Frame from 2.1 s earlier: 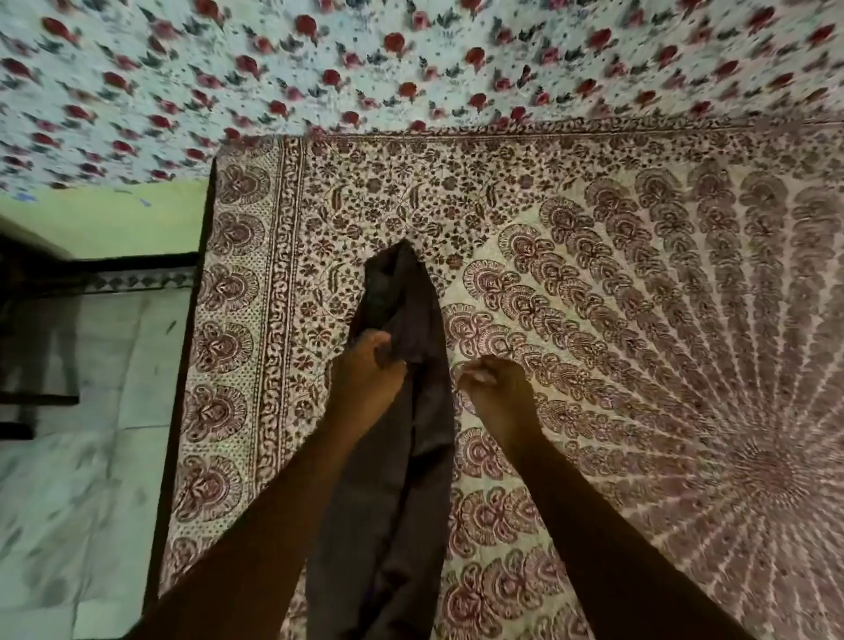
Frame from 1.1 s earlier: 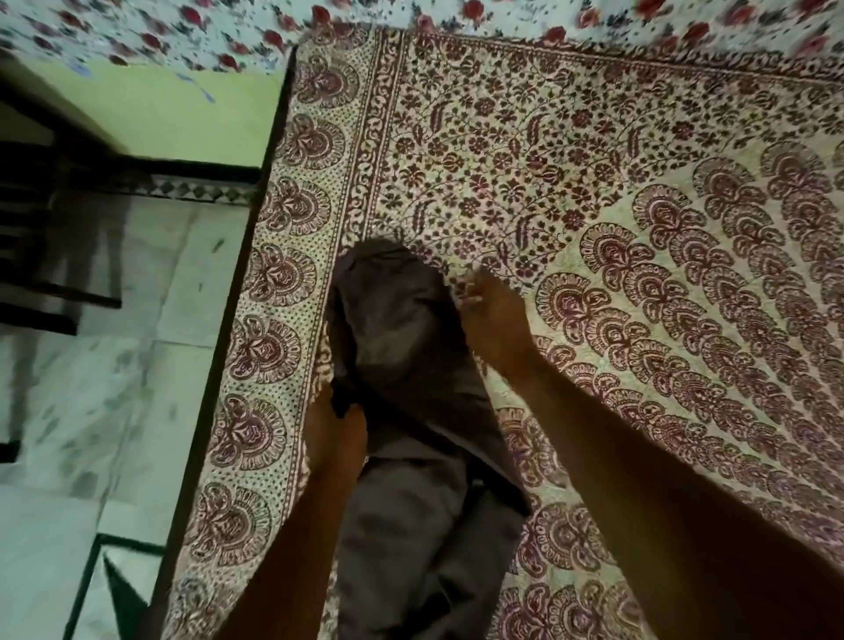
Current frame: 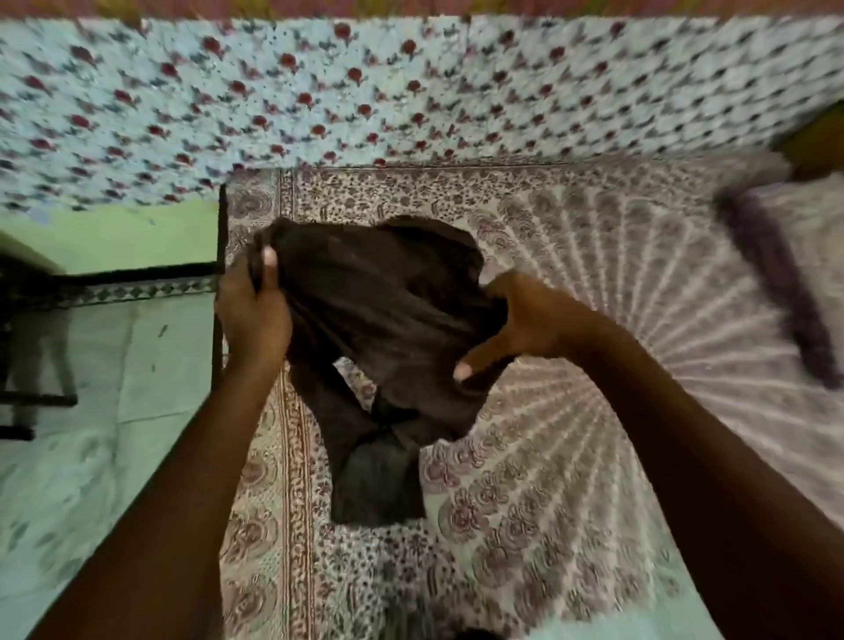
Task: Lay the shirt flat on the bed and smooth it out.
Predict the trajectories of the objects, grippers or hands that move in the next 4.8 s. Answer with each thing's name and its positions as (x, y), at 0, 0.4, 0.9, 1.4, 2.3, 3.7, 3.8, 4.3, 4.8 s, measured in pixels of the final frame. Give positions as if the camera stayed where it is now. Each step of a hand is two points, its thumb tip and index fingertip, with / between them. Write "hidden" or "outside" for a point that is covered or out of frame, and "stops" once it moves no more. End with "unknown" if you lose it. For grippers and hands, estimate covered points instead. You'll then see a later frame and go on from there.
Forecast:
dark brown long-sleeved shirt: (382, 337) (526, 414) outside outside outside (745, 394) (713, 388) (622, 359) (591, 364)
left hand: (265, 247)/(275, 257) (347, 182)/(348, 191) (536, 314)/(518, 304) (791, 466)/(755, 419) outside (602, 311)/(598, 279) (582, 312)/(574, 284) (526, 309)/(512, 279) (527, 311)/(504, 295)
right hand: (456, 381)/(454, 333) (700, 576)/(683, 526) outside outside outside outside (820, 269)/(822, 255) (674, 275)/(676, 259) (612, 300)/(612, 276)

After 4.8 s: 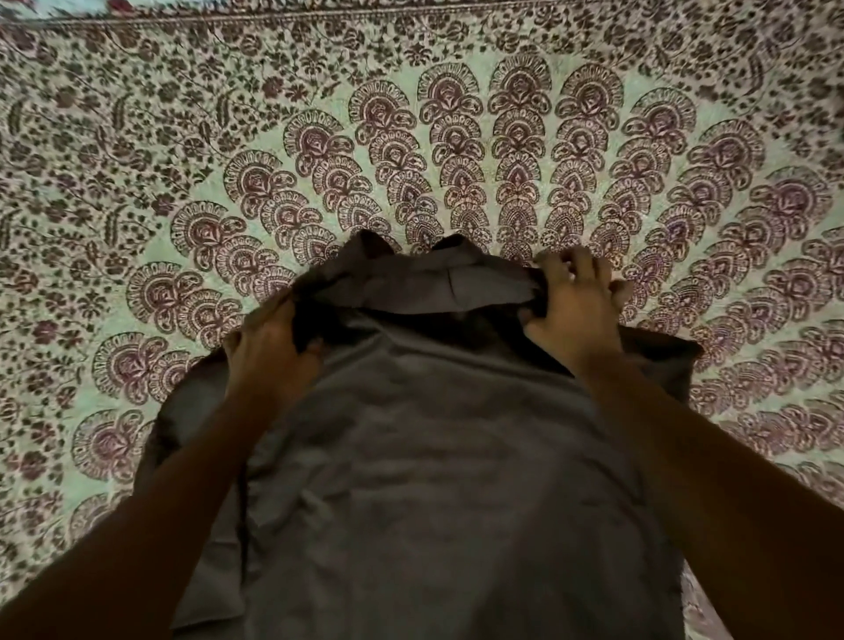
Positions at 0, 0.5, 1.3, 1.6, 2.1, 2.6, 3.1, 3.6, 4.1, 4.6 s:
dark brown long-sleeved shirt: (435, 462) (430, 404) (416, 397) (419, 395) (418, 418) (419, 457) (418, 489) (425, 559) (435, 584) (444, 562)
left hand: (320, 343)/(299, 299) (305, 286)/(279, 228) (377, 320)/(348, 264) (349, 338)/(309, 279) (349, 397)/(323, 343) (375, 518)/(341, 459) (406, 595)/(355, 523) outside outside outside
right hand: (530, 320)/(543, 267) (530, 213)/(545, 189) (438, 257)/(465, 208) (452, 273)/(461, 226) (450, 401)/(458, 347) (418, 499)/(421, 441) (407, 558)/(424, 490) outside/(511, 577) outside outside

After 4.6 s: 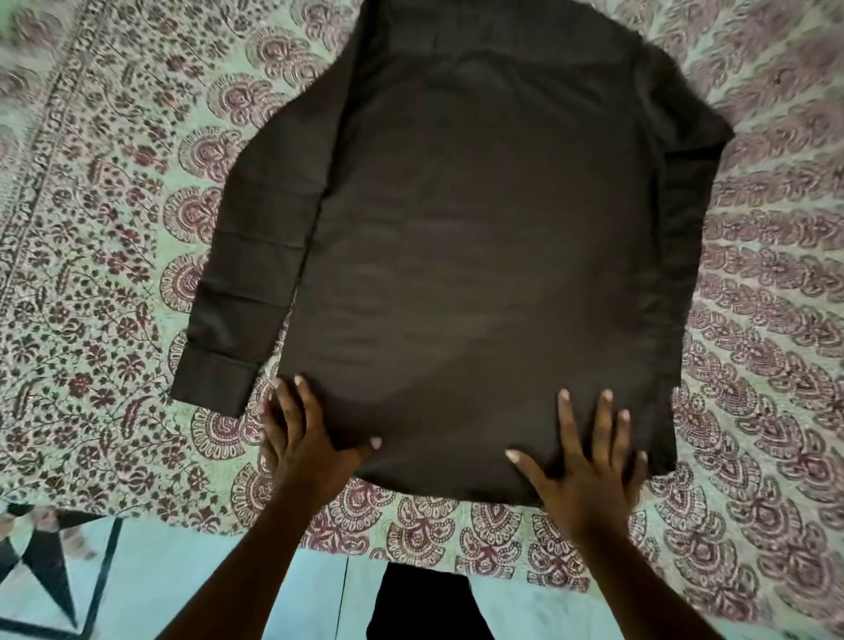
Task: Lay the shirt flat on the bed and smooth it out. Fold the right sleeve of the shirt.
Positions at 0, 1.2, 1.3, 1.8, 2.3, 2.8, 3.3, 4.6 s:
dark brown long-sleeved shirt: (481, 251) (471, 228) (477, 219) (607, 186) (723, 151) (703, 147) (688, 168) (734, 117)
left hand: (382, 438)/(299, 378) (544, 435)/(570, 343) (545, 431)/(573, 337) (689, 315)/(667, 295) (795, 173)/(795, 171) outside/(839, 177) outside/(825, 215) outside
right hand: (513, 451)/(566, 394) (667, 339)/(675, 344) (675, 335)/(682, 339) outside outside outside outside outside

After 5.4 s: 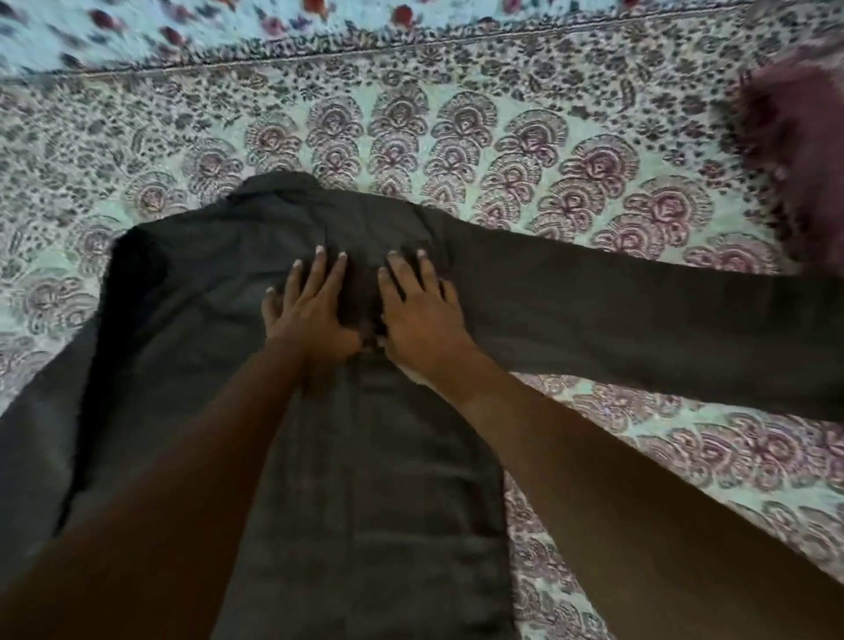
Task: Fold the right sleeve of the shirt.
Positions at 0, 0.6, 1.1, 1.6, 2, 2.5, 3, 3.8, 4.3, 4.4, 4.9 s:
dark brown long-sleeved shirt: (310, 422) (288, 395) (291, 395) (289, 397) (307, 396) (348, 382) (444, 361) (370, 436) (389, 421) (403, 414) (447, 392)
left hand: (377, 335)/(343, 253) (384, 361)/(330, 249) (385, 362)/(330, 249) (467, 492)/(436, 387) (491, 476)/(465, 376) (576, 341)/(558, 289) (663, 367)/(640, 295) (521, 455)/(492, 392) (684, 413)/(681, 344) (707, 410)/(712, 336) (702, 409)/(697, 330)
right hand: (376, 325)/(381, 265) (376, 268)/(392, 218) (490, 276)/(554, 239) (533, 309)/(582, 261) (484, 332)/(489, 282) (609, 334)/(618, 279) (839, 367)/outside (804, 361)/outside (825, 369)/outside (839, 366)/outside outside

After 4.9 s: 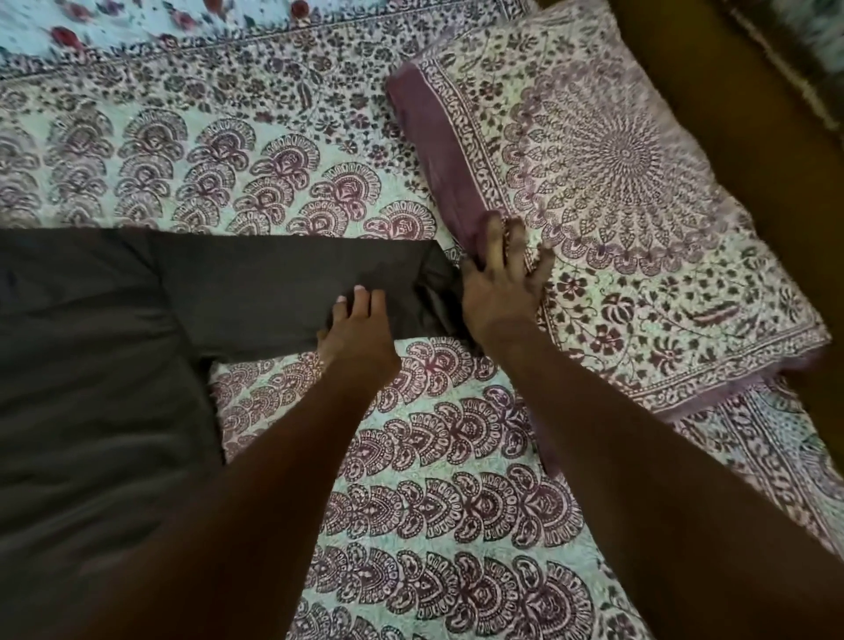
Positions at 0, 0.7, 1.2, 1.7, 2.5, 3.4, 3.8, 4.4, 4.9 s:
dark brown long-sleeved shirt: (112, 402) (172, 365) (132, 386) outside outside outside outside outside outside
left hand: (390, 350)/(375, 288) (390, 359)/(379, 289) (397, 349)/(382, 285) (187, 423)/(156, 388) (61, 526)/(14, 484) outside outside outside outside
right hand: (469, 291)/(464, 255) (577, 204)/(597, 178) (511, 294)/(517, 267) (300, 381)/(288, 341) (175, 552)/(128, 500) outside/(79, 565) outside outside outside

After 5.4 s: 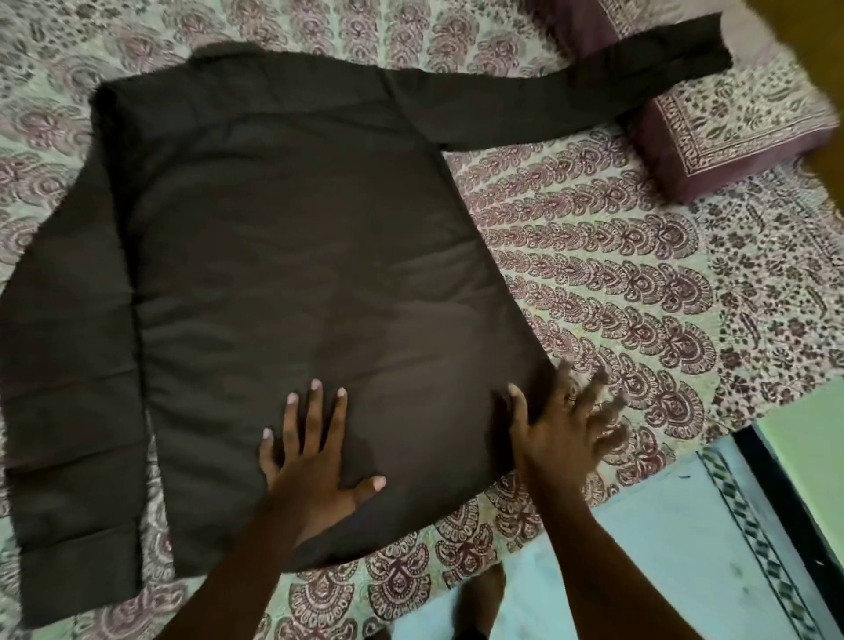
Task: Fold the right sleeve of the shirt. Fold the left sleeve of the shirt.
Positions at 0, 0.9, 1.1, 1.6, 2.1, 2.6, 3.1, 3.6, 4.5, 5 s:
dark brown long-sleeved shirt: (310, 290) (318, 305) (325, 304) (312, 312) (282, 302) (280, 275) (280, 253) (230, 227) (62, 218) outside
left hand: (388, 472)/(337, 390) (371, 510)/(345, 454) (349, 518)/(328, 476) (238, 628)/(202, 579) (188, 501)/(160, 433) (150, 372)/(135, 318) (81, 327)/(75, 282) outside outside outside
right hand: (517, 385)/(569, 363) (460, 367)/(489, 313) (376, 459)/(351, 410) (277, 467)/(261, 410) (228, 458)/(208, 408) (201, 364)/(190, 316) (151, 289)/(149, 249) (59, 224)/(68, 212) outside outside

